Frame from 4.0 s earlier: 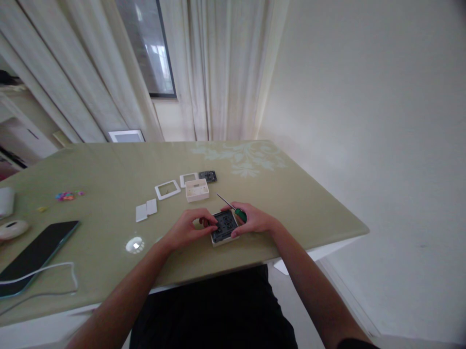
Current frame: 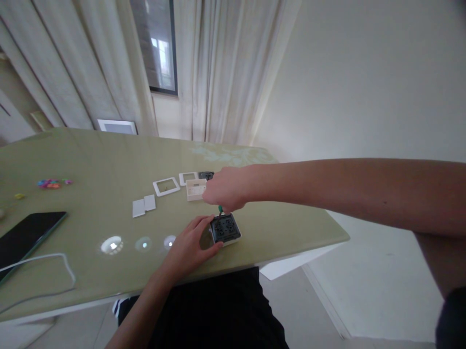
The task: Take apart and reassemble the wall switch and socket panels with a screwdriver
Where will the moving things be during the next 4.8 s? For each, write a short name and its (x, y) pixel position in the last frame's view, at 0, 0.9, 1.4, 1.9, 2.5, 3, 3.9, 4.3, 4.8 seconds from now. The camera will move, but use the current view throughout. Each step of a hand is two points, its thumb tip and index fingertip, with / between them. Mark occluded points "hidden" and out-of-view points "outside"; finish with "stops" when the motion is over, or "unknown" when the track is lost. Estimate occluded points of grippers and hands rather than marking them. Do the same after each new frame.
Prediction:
right hand: (228, 211)/(216, 205) (232, 213)/(219, 207) (224, 211)/(218, 203) (226, 211)/(219, 204) (227, 212)/(220, 201) (230, 213)/(219, 202) (228, 214)/(228, 207) (226, 215)/(226, 205) (228, 216)/(225, 210)

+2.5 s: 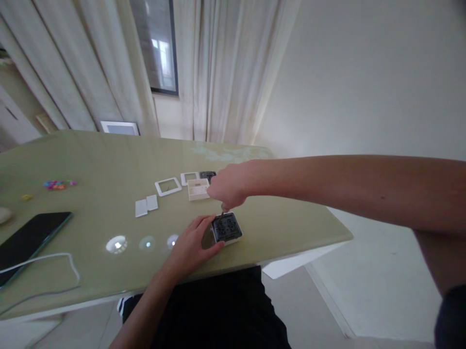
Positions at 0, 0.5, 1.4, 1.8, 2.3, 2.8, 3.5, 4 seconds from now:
green and black screwdriver: (224, 211) (224, 209) (224, 212) (223, 212) (224, 214) (224, 212) (226, 211) (247, 200)
left hand: (220, 240)/(217, 217) (220, 240)/(217, 217) (220, 240)/(217, 218) (219, 240)/(217, 218) (219, 239)/(216, 218) (219, 239)/(215, 218) (219, 239)/(216, 218) (202, 214)/(200, 203)
right hand: (228, 212)/(221, 201) (231, 213)/(220, 201) (228, 214)/(228, 207) (227, 214)/(227, 205) (229, 216)/(226, 209) (225, 207)/(225, 208) (228, 219)/(233, 214) (246, 198)/(249, 208)

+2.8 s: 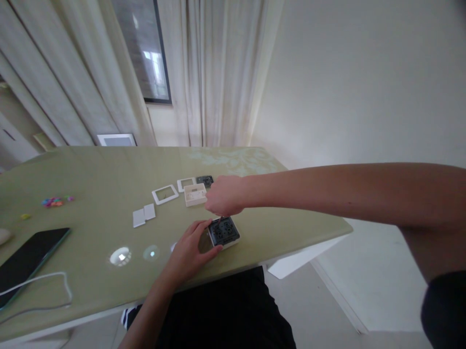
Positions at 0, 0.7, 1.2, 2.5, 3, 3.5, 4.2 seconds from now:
green and black screwdriver: (220, 216) (222, 215) (243, 201) (252, 207) stops
left hand: (218, 244)/(213, 222) (218, 243)/(214, 222) (199, 219)/(197, 208) (235, 219)/(237, 221) (233, 222)/(233, 225) (233, 225)/(231, 227) (236, 227)/(231, 229)
right hand: (221, 210)/(221, 211) (225, 223)/(229, 217) (242, 200)/(246, 210) (250, 210)/(249, 215) stops

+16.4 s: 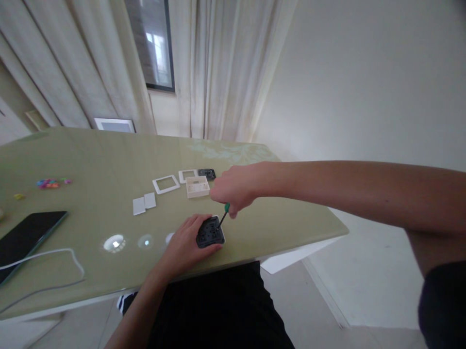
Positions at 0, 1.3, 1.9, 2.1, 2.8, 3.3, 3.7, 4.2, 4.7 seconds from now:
green and black screwdriver: hidden (228, 214) (238, 186) (237, 178) (228, 182) (225, 187) (235, 187) (243, 182) (241, 183)
black socket panel in white mounting box: (210, 233) (210, 232) (211, 232) (216, 218) (206, 193) (211, 195) (219, 192) (230, 187) (230, 188)
left hand: (219, 242)/(214, 219) (218, 243)/(212, 219) (225, 239)/(218, 214) (229, 219)/(225, 204) (197, 184)/(206, 176) (203, 182)/(208, 176) (211, 180)/(213, 179) (225, 194)/(220, 185) unknown

